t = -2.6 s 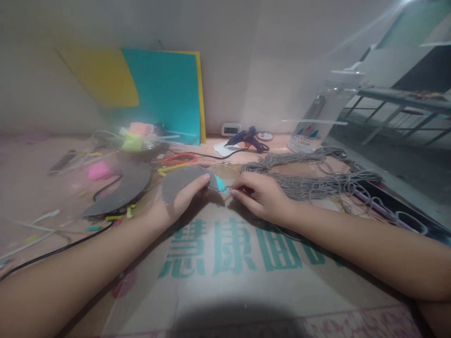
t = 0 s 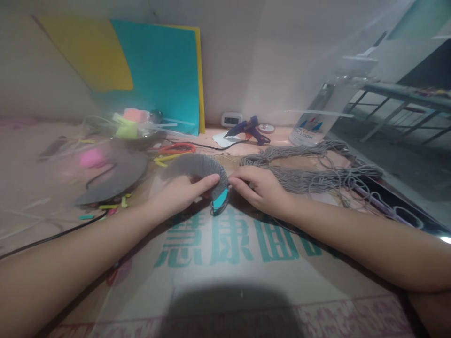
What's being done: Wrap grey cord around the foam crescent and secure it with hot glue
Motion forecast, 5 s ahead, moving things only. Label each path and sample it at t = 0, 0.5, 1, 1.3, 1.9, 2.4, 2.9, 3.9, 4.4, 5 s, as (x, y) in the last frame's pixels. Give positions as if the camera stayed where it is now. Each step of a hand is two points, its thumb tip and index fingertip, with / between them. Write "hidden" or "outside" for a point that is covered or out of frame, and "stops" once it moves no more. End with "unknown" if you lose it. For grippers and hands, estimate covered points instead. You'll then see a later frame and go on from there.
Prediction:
cord-wrapped foam crescent with teal tip: (202, 164) (200, 161) (200, 162) (198, 158) (196, 158) (199, 158) (200, 158) (201, 156) (201, 155) (191, 150)
blue hot glue gun: (247, 128) (247, 128) (247, 128) (247, 128) (247, 128) (247, 128) (247, 128) (247, 128) (250, 120) (258, 169)
left hand: (221, 177)/(207, 197) (220, 174)/(201, 197) (221, 175)/(201, 199) (217, 169)/(199, 195) (214, 171)/(202, 189) (215, 171)/(203, 190) (215, 171)/(203, 190) (215, 168)/(204, 188) (214, 170)/(206, 187) (205, 162)/(203, 178)
right hand: (230, 182)/(228, 187) (227, 188)/(224, 187) (228, 188)/(226, 190) (236, 179)/(225, 173) (248, 162)/(243, 161) (247, 174)/(240, 174) (245, 170)/(241, 172) (256, 137)/(257, 132) (246, 134)/(252, 137) (246, 181)/(247, 178)

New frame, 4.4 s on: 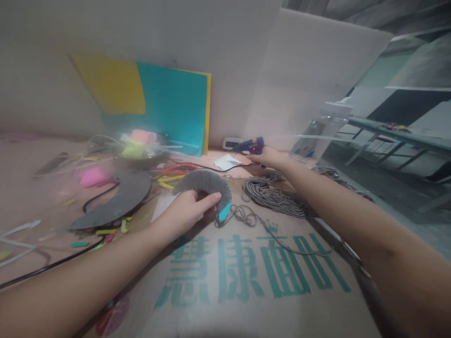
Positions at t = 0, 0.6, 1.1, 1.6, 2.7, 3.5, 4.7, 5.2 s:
cord-wrapped foam crescent with teal tip: (208, 179) (199, 174) stops
blue hot glue gun: (252, 146) (268, 198) (262, 209) (259, 209) (258, 210) (259, 210) (262, 207) (264, 203)
left hand: (221, 194)/(212, 211) (212, 186)/(208, 202) stops
right hand: (246, 158)/(252, 161) (252, 207)/(252, 203) (249, 217)/(255, 216) (248, 215)/(256, 216) (247, 216)/(258, 216) (246, 216)/(260, 216) (248, 212)/(259, 211) (253, 209)/(260, 204)

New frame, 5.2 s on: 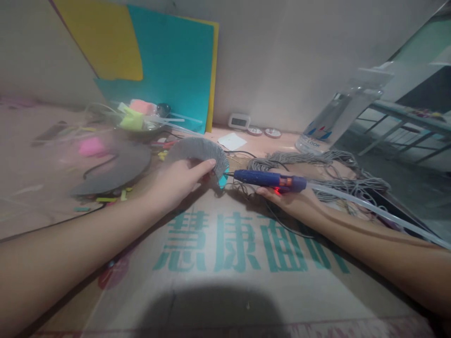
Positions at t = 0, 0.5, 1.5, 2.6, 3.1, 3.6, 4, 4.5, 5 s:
blue hot glue gun: (270, 180) (271, 178) (272, 175) (274, 109) (249, 126) (249, 127) (249, 128) (252, 127) hidden
right hand: (257, 188)/(265, 184) (254, 184)/(256, 181) (261, 180)/(263, 179) (266, 121)/(268, 130) (246, 137)/(251, 141) (261, 143)/(264, 145) (249, 141)/(254, 138) (251, 138)/(254, 140) unknown

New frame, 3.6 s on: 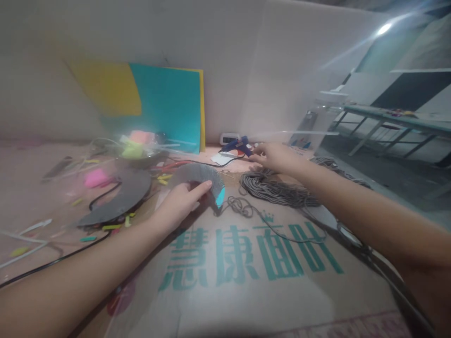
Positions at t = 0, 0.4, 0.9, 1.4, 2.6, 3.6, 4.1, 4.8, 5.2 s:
cord-wrapped foam crescent with teal tip: (202, 174) (203, 174) (204, 174) (203, 171) (205, 174) (213, 174) (218, 169) stops
grey cord: (241, 207) (241, 207) (241, 207) (241, 207) (230, 198) (231, 195) (232, 194) (230, 199) (229, 200)
left hand: (211, 182)/(206, 196) (213, 183)/(205, 196) (213, 184)/(207, 197) (210, 181)/(208, 198) (213, 184)/(208, 197) (220, 188)/(211, 201) (222, 204)/(224, 186) (215, 206)/(223, 186) (215, 209)/(226, 191)
right hand: (250, 158)/(253, 159) (240, 157)/(245, 153) (242, 154)/(245, 155) unknown

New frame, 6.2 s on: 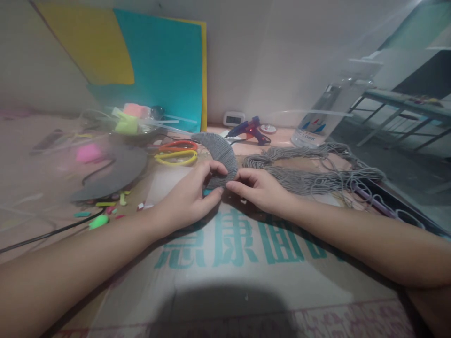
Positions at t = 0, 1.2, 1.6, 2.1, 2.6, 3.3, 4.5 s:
cord-wrapped foam crescent with teal tip: (222, 150) (230, 137) (224, 149) (215, 155) (213, 152) stops
grey cord: (230, 185) (244, 169) (240, 170) (236, 176) stops
left hand: (221, 188)/(224, 175) (209, 160)/(208, 165) (208, 166)/(212, 164) (216, 168)/(208, 182) unknown
right hand: (225, 184)/(236, 194) (240, 160)/(243, 169) (237, 164)/(238, 172) (233, 169)/(234, 178) (239, 161)/(241, 166) (237, 168)/(242, 169) (236, 165)/(241, 168)

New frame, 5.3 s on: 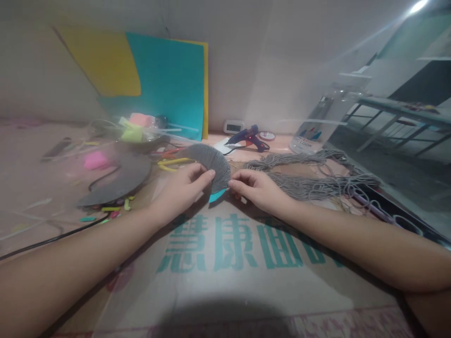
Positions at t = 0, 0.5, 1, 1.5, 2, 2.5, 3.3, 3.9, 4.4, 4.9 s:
left hand: (214, 172)/(206, 186) (219, 177)/(200, 189) (218, 178)/(201, 190) (219, 178)/(201, 191) (218, 178)/(200, 191) (220, 179)/(202, 192) (218, 176)/(202, 190) (222, 180)/(203, 194) (224, 183)/(213, 193) (223, 182)/(212, 195)

